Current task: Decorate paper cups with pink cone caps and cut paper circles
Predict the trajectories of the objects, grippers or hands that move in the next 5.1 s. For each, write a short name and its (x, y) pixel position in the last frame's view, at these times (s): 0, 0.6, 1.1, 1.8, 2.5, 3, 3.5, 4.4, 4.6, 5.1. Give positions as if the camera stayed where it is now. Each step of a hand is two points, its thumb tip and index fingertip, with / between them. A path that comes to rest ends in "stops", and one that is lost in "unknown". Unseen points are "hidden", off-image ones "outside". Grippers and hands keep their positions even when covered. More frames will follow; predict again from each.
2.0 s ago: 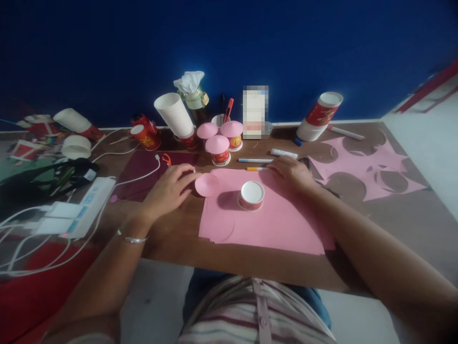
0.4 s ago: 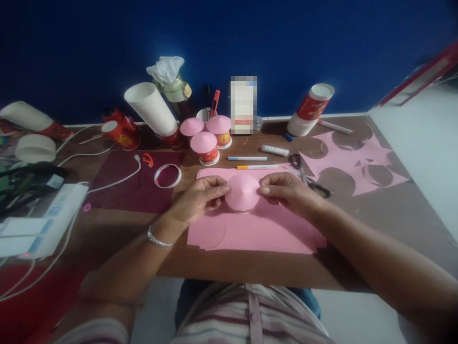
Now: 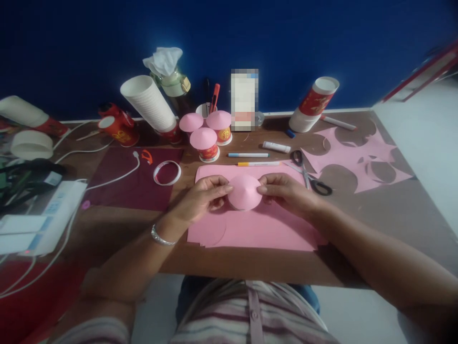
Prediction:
left hand: (235, 188)/(225, 192) (236, 192)/(226, 193) (237, 199)/(223, 203) (235, 199)/(221, 202) (234, 199)/(224, 198) (234, 198)/(222, 197) (233, 198)/(223, 197) (234, 199)/(239, 178) (235, 199)/(241, 177) (239, 207)/(244, 181)
right hand: (257, 190)/(262, 194) (256, 191)/(260, 194) (255, 192)/(259, 194) (253, 199)/(257, 197) (252, 200)/(256, 199) (252, 200)/(254, 199) (252, 200)/(255, 199) (243, 211)/(237, 180) stops

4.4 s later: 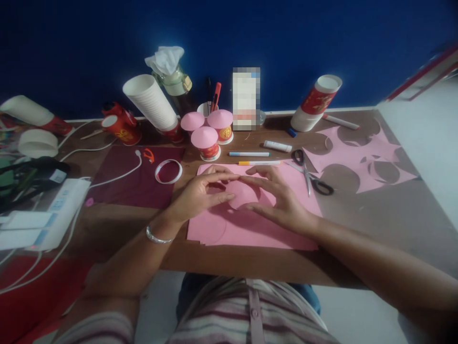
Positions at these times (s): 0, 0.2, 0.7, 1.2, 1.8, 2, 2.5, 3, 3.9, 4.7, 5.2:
left hand: (235, 198)/(240, 176) (235, 197)/(241, 176) (239, 205)/(245, 179) (244, 206)/(244, 176) (245, 205)/(243, 179) (246, 204)/(243, 179) (244, 202)/(244, 178) (246, 204)/(246, 175) (245, 203)/(246, 178) (235, 190)/(238, 171) (235, 186)/(237, 175)
right hand: (243, 209)/(237, 178) (242, 207)/(237, 178) (242, 206)/(237, 178) (244, 204)/(238, 177) (249, 200)/(241, 175) (250, 194)/(246, 168) (252, 184)/(247, 168) (252, 195)/(244, 173) (245, 201)/(237, 178) stops

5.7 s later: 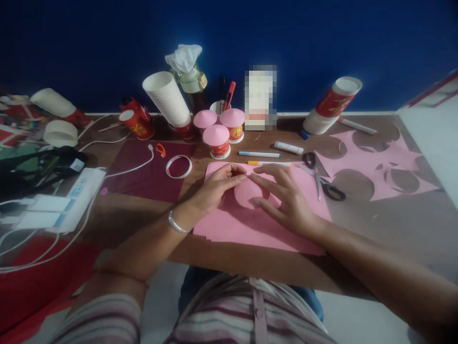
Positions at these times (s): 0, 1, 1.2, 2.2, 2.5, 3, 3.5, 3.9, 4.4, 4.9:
left hand: (248, 175)/(248, 172) (247, 178)/(247, 173) (246, 185)/(244, 173) (246, 193)/(246, 163) (255, 208)/(261, 174) (257, 206)/(257, 186) (245, 195)/(244, 151) (225, 182)/(226, 142) (246, 189)/(249, 157) (247, 211)/(244, 165)
right hand: (253, 201)/(246, 176) (265, 191)/(260, 164) (266, 187)/(258, 163) (267, 200)/(261, 162) (258, 213)/(253, 172) (255, 210)/(250, 177) (253, 213)/(260, 160) (236, 211)/(232, 168) (236, 208)/(231, 173) (259, 223)/(266, 167)

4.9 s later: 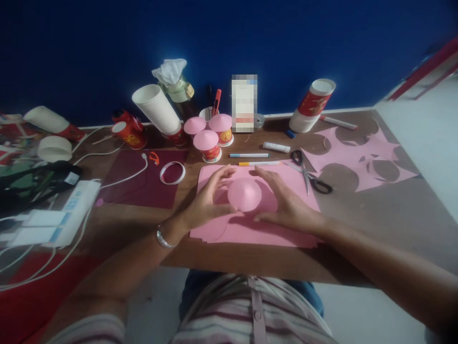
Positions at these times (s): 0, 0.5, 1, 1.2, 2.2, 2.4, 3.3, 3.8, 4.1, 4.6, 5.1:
pink paper cone cap: (245, 194) (244, 179) (244, 176) (241, 175) (242, 175) (242, 176) (225, 168) stops
white glue tube: (276, 147) (276, 147) (276, 147) (276, 147) (276, 147) (276, 147) (276, 147) (276, 145) (278, 144) (262, 166) (291, 139)
left hand: (237, 209)/(232, 167) (249, 197)/(246, 171) (226, 172)/(228, 154) (245, 186)/(242, 158) (241, 192)/(244, 165) (238, 185)/(244, 169) (221, 169)/(211, 175) (222, 165)/(208, 174) (221, 157)/(215, 163) (252, 181)/(253, 159) (216, 164)/(215, 164)
right hand: (250, 221)/(252, 166) (243, 197)/(243, 174) (266, 165)/(260, 152) (247, 178)/(240, 157) (251, 186)/(247, 158) (251, 184)/(247, 160) (273, 154)/(268, 147) (276, 151)/(273, 146) (284, 146)/(283, 144) (262, 172)/(257, 162) (302, 130)/(300, 136)

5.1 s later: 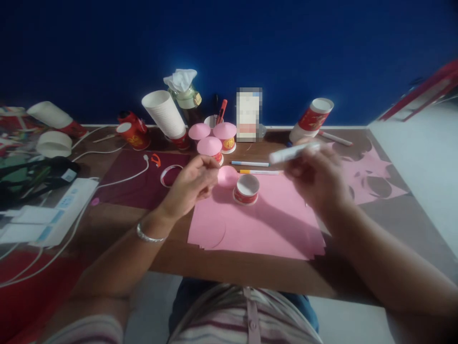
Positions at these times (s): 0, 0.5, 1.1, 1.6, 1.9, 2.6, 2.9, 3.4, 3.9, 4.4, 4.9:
white glue tube: (293, 153) (248, 184) (247, 192) (267, 172) (272, 163) (274, 157) (272, 160) (265, 170) (266, 172) stops
left hand: (220, 171)/(219, 171) (258, 191)/(250, 184) (261, 203)/(253, 192) (240, 192)/(231, 175) (220, 198)/(223, 196) (253, 199)/(250, 170) (257, 201)/(251, 177) (259, 199)/(248, 178) (257, 198)/(250, 178) (260, 200)/(246, 176) (260, 200)/(248, 176)
right hand: (305, 145)/(302, 150) (270, 181)/(266, 199) (269, 174)/(281, 201) (280, 170)/(277, 168) (285, 157)/(279, 156) (274, 163)/(273, 158) (273, 167)/(275, 164) (260, 182)/(266, 174) (259, 179)/(263, 175) (261, 182)/(270, 177) (259, 180)/(267, 176)

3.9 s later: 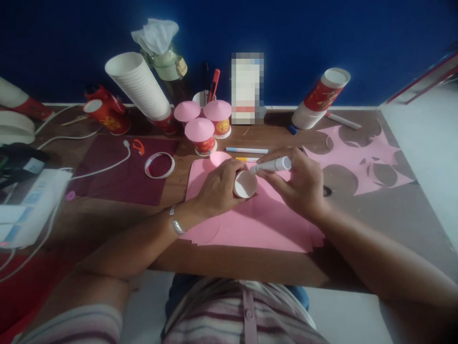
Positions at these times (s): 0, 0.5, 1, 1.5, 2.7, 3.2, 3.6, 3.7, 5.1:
short red and white paper cup: (245, 184) (241, 182) (243, 182) (240, 181) (233, 173) (234, 176) (232, 175) (231, 175) (238, 180)
white glue tube: (273, 165) (278, 168) (276, 167) (275, 173) (280, 171) (269, 188) (268, 189) (268, 190) (261, 200)
left hand: (255, 191)/(247, 168) (258, 193)/(243, 166) (258, 193)/(245, 166) (258, 187)/(242, 165) (259, 189)/(237, 154) (258, 194)/(242, 162) (257, 192)/(242, 162) (258, 189)/(240, 162) (256, 190)/(247, 166)
right hand: (258, 170)/(263, 165) (260, 173)/(271, 167) (258, 171)/(267, 167) (257, 176)/(266, 171) (262, 175)/(273, 168) (252, 192)/(258, 183) (252, 192)/(259, 183) (252, 192)/(259, 184) (247, 201)/(251, 193)

